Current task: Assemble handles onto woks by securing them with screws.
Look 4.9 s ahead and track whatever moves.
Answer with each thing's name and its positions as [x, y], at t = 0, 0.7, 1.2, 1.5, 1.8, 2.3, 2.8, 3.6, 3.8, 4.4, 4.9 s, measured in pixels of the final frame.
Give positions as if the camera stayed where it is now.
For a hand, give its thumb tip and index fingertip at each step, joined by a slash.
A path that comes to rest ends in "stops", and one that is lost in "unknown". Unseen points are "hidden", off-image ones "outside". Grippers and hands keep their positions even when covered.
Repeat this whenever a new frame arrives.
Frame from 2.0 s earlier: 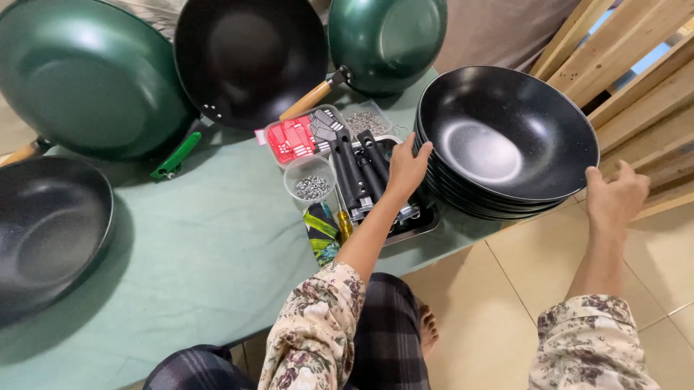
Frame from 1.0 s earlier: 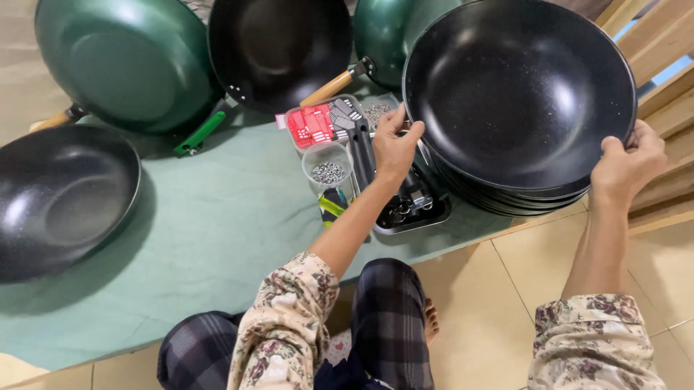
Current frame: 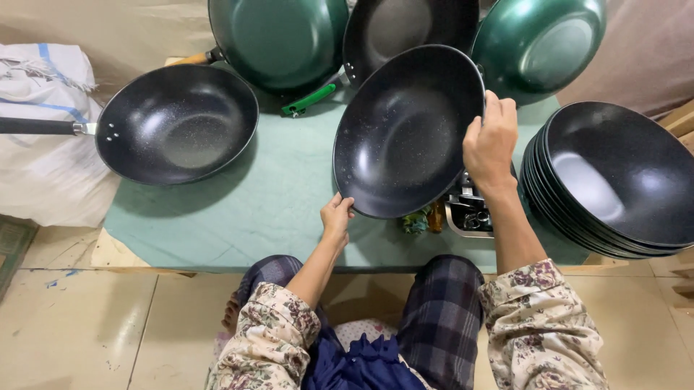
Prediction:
green wok with black interior, no handle: [409, 131] [386, 144] [367, 127] [334, 119] [309, 137] [319, 154] [322, 159] [328, 155] stops
left hand: [351, 200]/[340, 192] [358, 212]/[360, 211] [336, 199]/[336, 219] [288, 187]/[303, 194] [256, 183]/[267, 176] [250, 170]/[257, 175] [252, 166]/[256, 180] [258, 161]/[260, 170] [261, 160]/[261, 170] [271, 169]/[261, 182] [293, 194]/[282, 203]
right hand: [480, 121]/[485, 93] [383, 71]/[379, 68] [344, 57]/[340, 54] [296, 70]/[294, 57] [350, 131]/[344, 120] [381, 175]/[385, 164] [383, 182]/[394, 176] [377, 191]/[389, 181] [375, 188]/[387, 178] stops

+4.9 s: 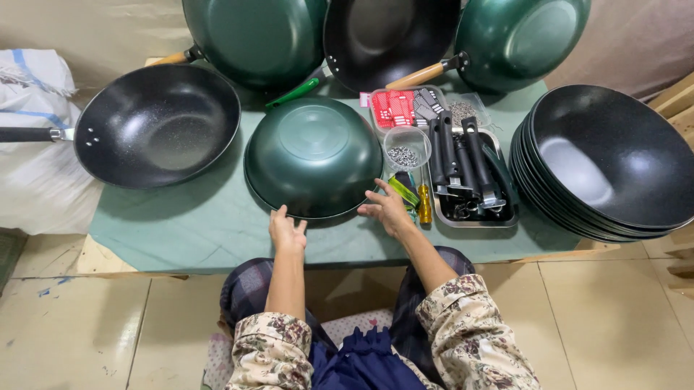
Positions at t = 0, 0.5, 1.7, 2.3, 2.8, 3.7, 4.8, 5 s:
green wok with black interior, no handle: [313, 158] [314, 157] [312, 161] [307, 157] [312, 156] [308, 157] [300, 172] [300, 172]
green patterned folded cloth: [403, 193] [403, 193] [369, 221] [345, 237] [352, 229] [329, 235] [330, 244] [330, 244]
left hand: [283, 204]/[272, 212] [295, 209]/[272, 213] [302, 218]/[300, 216] [304, 208]/[304, 209] [309, 209]/[307, 208] [307, 217]/[304, 215] [312, 235]/[272, 227] [320, 216]/[315, 198]
right hand: [366, 192]/[376, 179] [363, 194]/[374, 179] [369, 236]/[367, 217] [355, 231]/[354, 213] [359, 228]/[359, 208] [334, 222]/[344, 217] [345, 216]/[346, 209] [370, 193]/[367, 189]

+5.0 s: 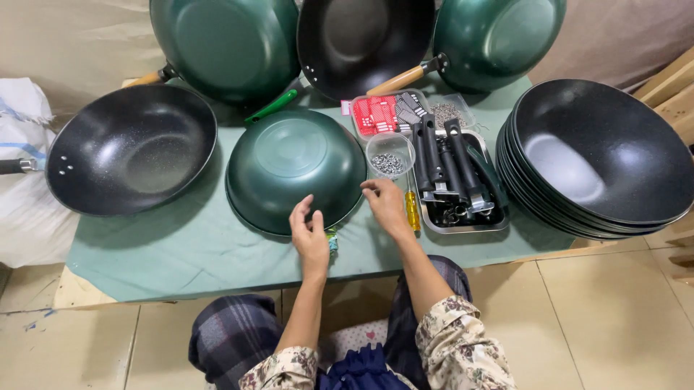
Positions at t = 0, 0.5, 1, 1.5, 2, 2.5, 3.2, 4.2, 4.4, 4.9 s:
left hand: [316, 214]/[310, 197] [374, 158]/[374, 158] [372, 154]/[367, 147] [369, 157]/[366, 151] [370, 157]/[366, 152] [377, 162]/[375, 155] [385, 149]/[387, 148] [440, 86]/[442, 85] [418, 93]/[418, 92] [375, 155]/[374, 155]
right hand: [364, 190]/[361, 186] [399, 160]/[389, 157] [390, 174]/[384, 172] [383, 174]/[380, 171] [381, 170]/[382, 168] [385, 160]/[383, 157] [397, 152]/[392, 148] [387, 165]/[385, 163] [388, 162]/[388, 157] [393, 155]/[389, 148]

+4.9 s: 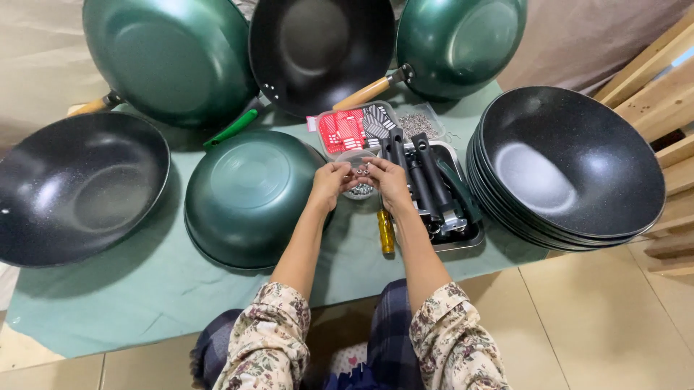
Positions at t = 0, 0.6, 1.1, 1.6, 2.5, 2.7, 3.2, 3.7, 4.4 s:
black handle with metal bracket: [399, 155] [399, 155] [399, 155] [399, 155] [399, 155] [399, 155] [399, 155] [399, 155] [411, 162]
small silver screws: [360, 170] [356, 170] [356, 172] [355, 172] [353, 166] [352, 166] [328, 175] [342, 165] hidden
left hand: [350, 166]/[349, 165] [345, 162]/[345, 162] [347, 165]/[347, 165] [345, 166]/[346, 165] [346, 164]/[348, 162] [346, 164]/[347, 163] [325, 173]/[325, 170] [343, 163]/[341, 159] [401, 176]/[403, 177]
right hand: [368, 166]/[363, 159] [366, 166]/[362, 158] [366, 169]/[361, 160] [362, 171]/[357, 162] [359, 165]/[357, 157] [357, 163]/[354, 157] [330, 174]/[329, 170] [346, 162]/[342, 160] [410, 186]/[417, 182]

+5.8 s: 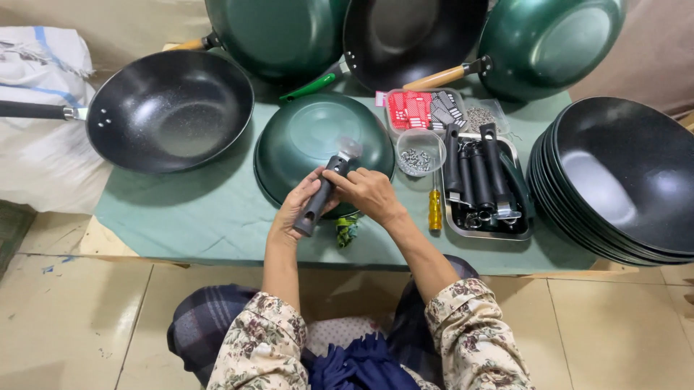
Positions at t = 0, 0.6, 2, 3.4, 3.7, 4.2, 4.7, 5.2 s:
black handle with metal bracket: [323, 192] [342, 190] [374, 226] [352, 240] [346, 247] [347, 243] stops
left hand: [318, 182]/[323, 169] [340, 188]/[327, 171] [326, 202]/[326, 206] [325, 187]/[335, 194] [325, 191]/[333, 199] [329, 188]/[338, 198] stops
right hand: [334, 186]/[327, 172] [342, 193]/[353, 197] [377, 238]/[372, 236] [355, 255]/[352, 253] [344, 264]/[342, 260] [347, 257]/[343, 255] [351, 258]/[343, 252] [355, 254]/[347, 250]

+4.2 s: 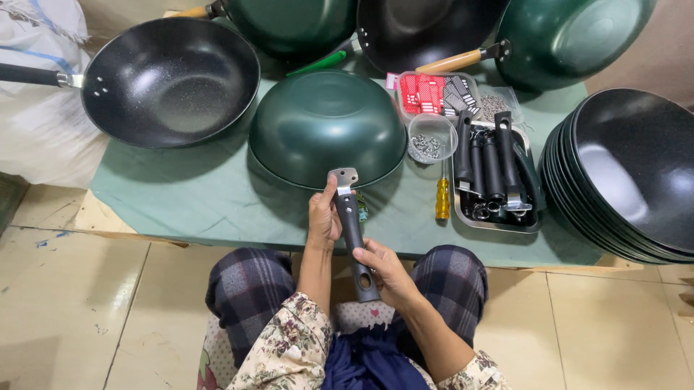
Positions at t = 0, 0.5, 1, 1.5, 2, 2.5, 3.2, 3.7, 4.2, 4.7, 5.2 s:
right hand: [353, 250]/[348, 247] [357, 251]/[349, 244] [361, 247]/[353, 242] [356, 250]/[351, 243] [357, 252]/[352, 244] [358, 250]/[352, 244] [356, 251]/[350, 244] [402, 217]/[397, 195] [397, 156]/[389, 149] [392, 175]/[386, 165] [372, 195]/[369, 185]

